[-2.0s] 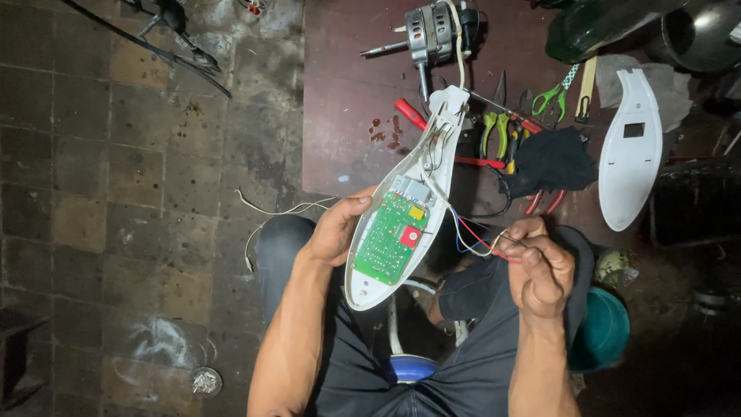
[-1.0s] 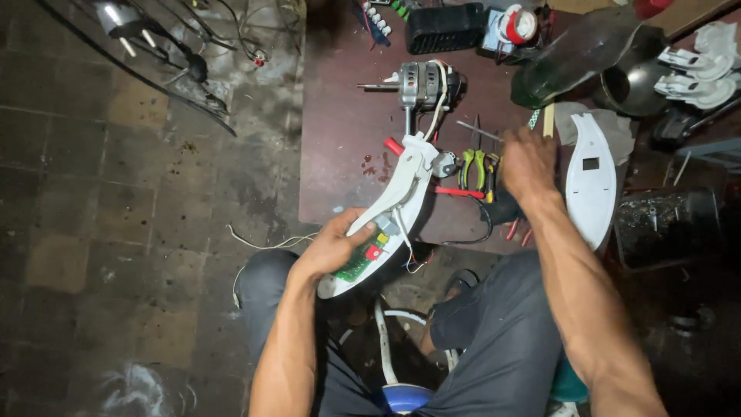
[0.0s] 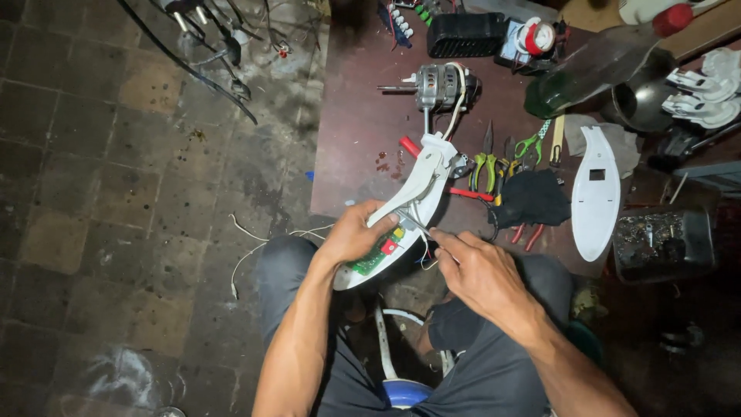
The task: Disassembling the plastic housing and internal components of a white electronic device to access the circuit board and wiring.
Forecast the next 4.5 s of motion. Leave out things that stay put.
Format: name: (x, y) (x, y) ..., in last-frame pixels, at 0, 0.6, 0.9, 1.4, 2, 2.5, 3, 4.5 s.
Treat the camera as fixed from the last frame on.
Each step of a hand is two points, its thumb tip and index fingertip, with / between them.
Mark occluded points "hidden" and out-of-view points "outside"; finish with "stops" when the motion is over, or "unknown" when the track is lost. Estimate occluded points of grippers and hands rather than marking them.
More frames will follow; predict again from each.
red-handled screwdriver: (440, 241) (438, 247) (439, 251) (438, 248) (440, 255) (443, 251) (442, 248) (450, 254)
right hand: (439, 252)/(432, 236) (436, 253)/(431, 247) (436, 244)/(426, 241) (426, 258)/(426, 244) (439, 246)/(429, 258) (439, 256)/(443, 246) (451, 263)/(435, 245) (440, 261)/(438, 249)

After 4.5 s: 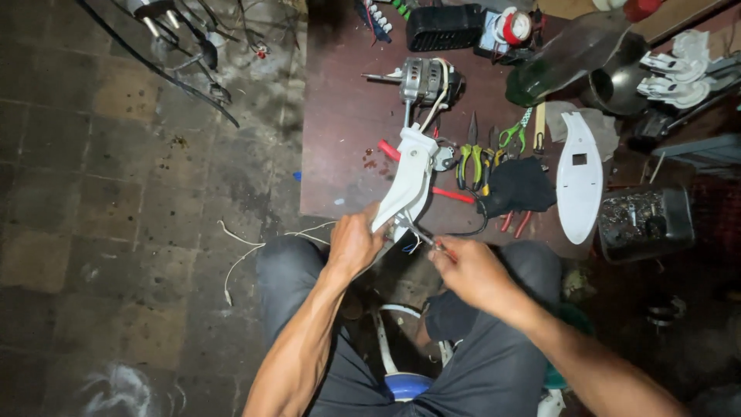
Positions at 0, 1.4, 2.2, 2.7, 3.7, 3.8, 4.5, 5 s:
left hand: (387, 228)/(384, 205) (398, 215)/(395, 202) (396, 215)/(396, 202) (400, 216)/(397, 206) stops
right hand: (431, 255)/(428, 243) (439, 243)/(425, 236) (433, 248)/(427, 237) (443, 239)/(437, 231) (439, 249)/(437, 234) (451, 261)/(440, 238) (445, 239)/(435, 249) (449, 259)/(439, 236)

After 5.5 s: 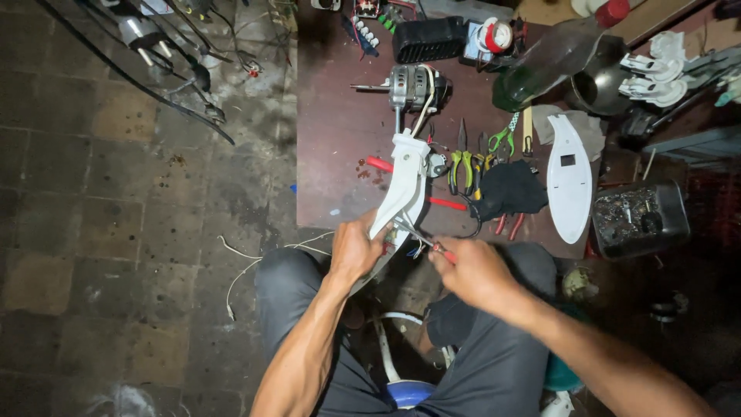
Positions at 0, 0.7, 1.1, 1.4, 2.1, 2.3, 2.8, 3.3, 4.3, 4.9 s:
red-handled screwdriver: (440, 250) (435, 244) (443, 254) (437, 241) (444, 235) (451, 234) (451, 231) (459, 238) (410, 138) (521, 240)
right hand: (432, 252)/(435, 248) (442, 264)/(430, 240) (439, 240)/(435, 258) (437, 251)/(436, 245) (431, 240)/(440, 243) (432, 231)/(436, 234) (421, 224)/(422, 228) (414, 231)/(403, 217) (374, 142)/(377, 147) (516, 198)/(514, 180)

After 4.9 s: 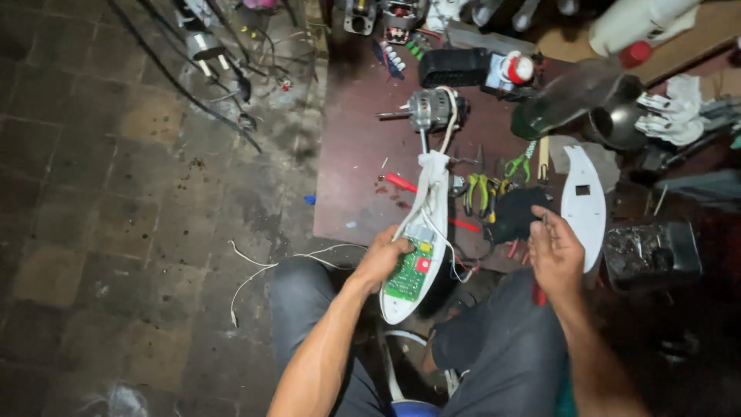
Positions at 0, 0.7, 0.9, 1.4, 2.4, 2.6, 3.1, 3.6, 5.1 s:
red-handled screwdriver: (540, 268) (480, 271) (473, 265) (473, 261) (472, 263) (476, 260) (472, 255) (478, 256) (472, 258)
left hand: (414, 250)/(418, 237) (444, 248)/(425, 242) (441, 249)/(422, 243) (443, 252)/(424, 241) (439, 250)/(419, 239) (440, 249)/(420, 239) (443, 253)/(420, 240) (438, 247)/(420, 240) (436, 243)/(419, 236)
right hand: (537, 226)/(536, 209) (480, 287)/(474, 274) (473, 283)/(464, 266) (472, 276)/(461, 260) (461, 281)/(466, 277) (469, 247)/(470, 250) (472, 269)/(472, 262) (464, 263)/(473, 265) (468, 273)/(475, 265)

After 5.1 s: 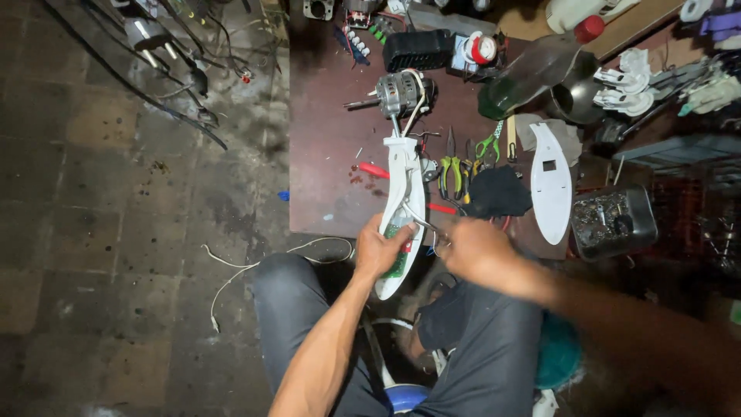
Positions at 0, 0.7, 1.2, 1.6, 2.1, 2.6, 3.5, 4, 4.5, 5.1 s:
red-handled screwdriver: (449, 239) (453, 237) (451, 239) (450, 229) (451, 232) (450, 234) (449, 230) (454, 230) (454, 224) (459, 231)
right hand: (446, 254)/(452, 245) (449, 228)/(450, 244) (449, 232)/(449, 245) (439, 228)/(451, 223) (448, 229)/(453, 229) (440, 244)/(454, 239) (438, 223)/(441, 223) (434, 220)/(435, 222) (430, 215)/(430, 216) (426, 219)/(428, 216)

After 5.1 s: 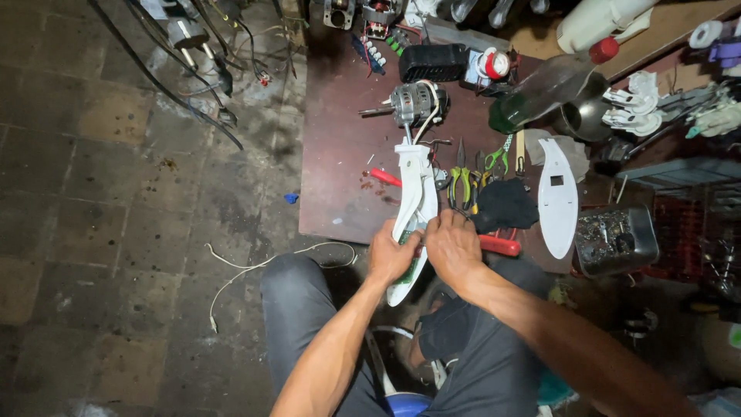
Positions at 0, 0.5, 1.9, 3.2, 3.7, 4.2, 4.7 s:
white fan housing with circuit board and motor: (417, 217) (415, 217) (409, 216) (412, 212) (415, 213) (416, 211) (404, 209)
red-handled screwdriver: (470, 241) (474, 241) (454, 172) (491, 200) (497, 194) stops
small gray metal bracket: (415, 225) (414, 225) (408, 176) (371, 141) stops
left hand: (422, 234)/(409, 230) (420, 233)/(410, 227) (400, 208)/(409, 229) (396, 196)/(418, 219) (403, 201)/(411, 213) (407, 201)/(414, 225) (393, 203)/(398, 215)
right hand: (437, 228)/(438, 225) (432, 235)/(433, 231) (419, 172)/(415, 168) (456, 190)/(452, 179) (422, 248)/(434, 243) (430, 250)/(425, 242) (434, 234)/(432, 232)

